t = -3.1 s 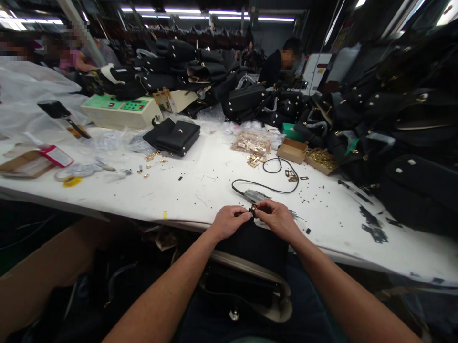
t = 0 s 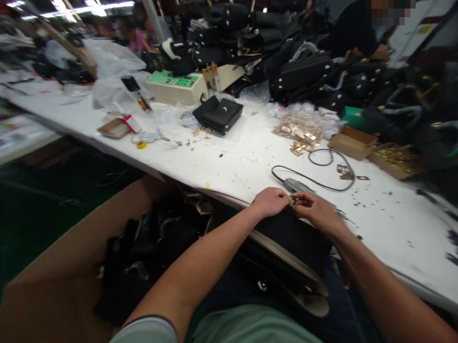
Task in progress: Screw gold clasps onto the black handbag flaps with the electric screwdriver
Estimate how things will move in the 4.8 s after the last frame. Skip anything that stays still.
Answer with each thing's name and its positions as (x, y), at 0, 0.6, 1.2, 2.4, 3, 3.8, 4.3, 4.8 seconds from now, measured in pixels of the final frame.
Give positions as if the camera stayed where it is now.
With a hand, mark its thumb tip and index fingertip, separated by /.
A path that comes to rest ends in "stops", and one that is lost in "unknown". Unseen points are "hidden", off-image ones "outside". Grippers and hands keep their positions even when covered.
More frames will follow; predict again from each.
black handbag with beige lining: (285, 255) (286, 258) (281, 250) (281, 249) (280, 250) (293, 249) (250, 234) (289, 279)
left hand: (289, 200)/(288, 207) (290, 211)/(290, 211) (288, 208)/(289, 208) (288, 211)/(291, 207) (286, 209)/(290, 208) (289, 214)/(287, 202) (263, 263)/(255, 244) (288, 235)/(286, 225)

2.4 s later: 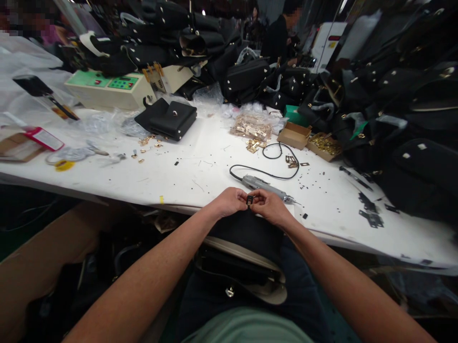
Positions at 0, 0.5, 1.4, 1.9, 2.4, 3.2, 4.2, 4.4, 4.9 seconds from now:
black handbag with beige lining: (243, 250) (242, 251) (256, 245) (210, 244) (249, 278) (247, 247) stops
left hand: (246, 209)/(249, 205) (245, 208)/(248, 206) (246, 213)/(244, 201) (226, 270)/(218, 252) (243, 235)/(242, 225) (243, 211)/(249, 208) (243, 210)/(249, 208) (243, 210)/(250, 208) (245, 210)/(248, 213)

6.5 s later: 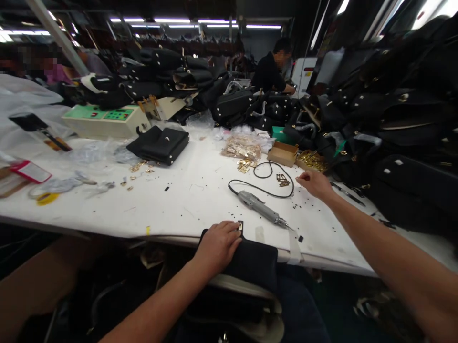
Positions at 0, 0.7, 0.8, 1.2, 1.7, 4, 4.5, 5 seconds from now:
gold clasp backing plate: (297, 179) (243, 223) (242, 222) (240, 226) (239, 223) hidden hidden hidden
pinch of tiny gold screws: hidden hidden hidden hidden hidden hidden (269, 149) (295, 159)
right hand: (297, 182)/(298, 183) (245, 219)/(243, 212) (245, 221)/(242, 214) (241, 221)/(240, 217) (242, 220)/(239, 219) (281, 151)/(278, 152) (269, 157)/(269, 155) (294, 165)/(292, 165)

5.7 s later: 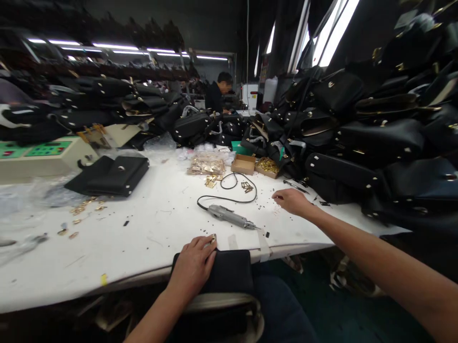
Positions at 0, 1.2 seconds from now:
gray electric screwdriver: (230, 216) (292, 181)
pinch of tiny gold screws: (274, 198) (276, 211)
right hand: (276, 201)/(272, 201) (279, 180)/(282, 183)

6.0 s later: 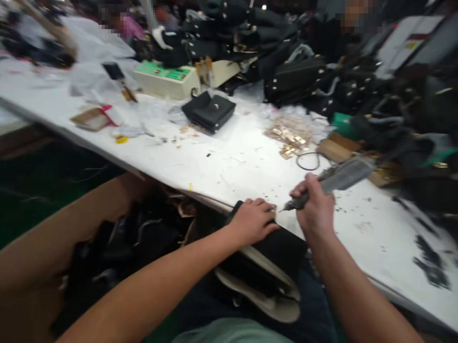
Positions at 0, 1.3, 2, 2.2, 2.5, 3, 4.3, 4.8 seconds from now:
gray electric screwdriver: hidden (323, 184) (325, 183) (326, 183) (325, 184) (332, 180) hidden hidden

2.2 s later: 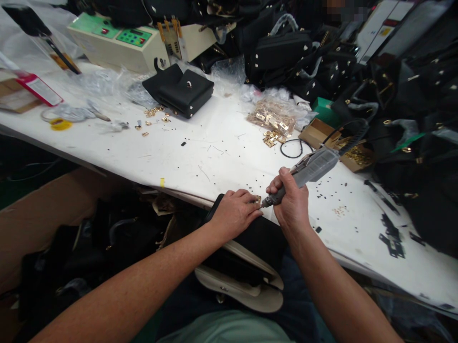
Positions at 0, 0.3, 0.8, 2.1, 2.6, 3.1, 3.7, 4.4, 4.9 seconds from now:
gray electric screwdriver: (303, 173) (303, 175) (309, 170) hidden hidden (283, 166) (427, 204) (430, 204) (425, 198)

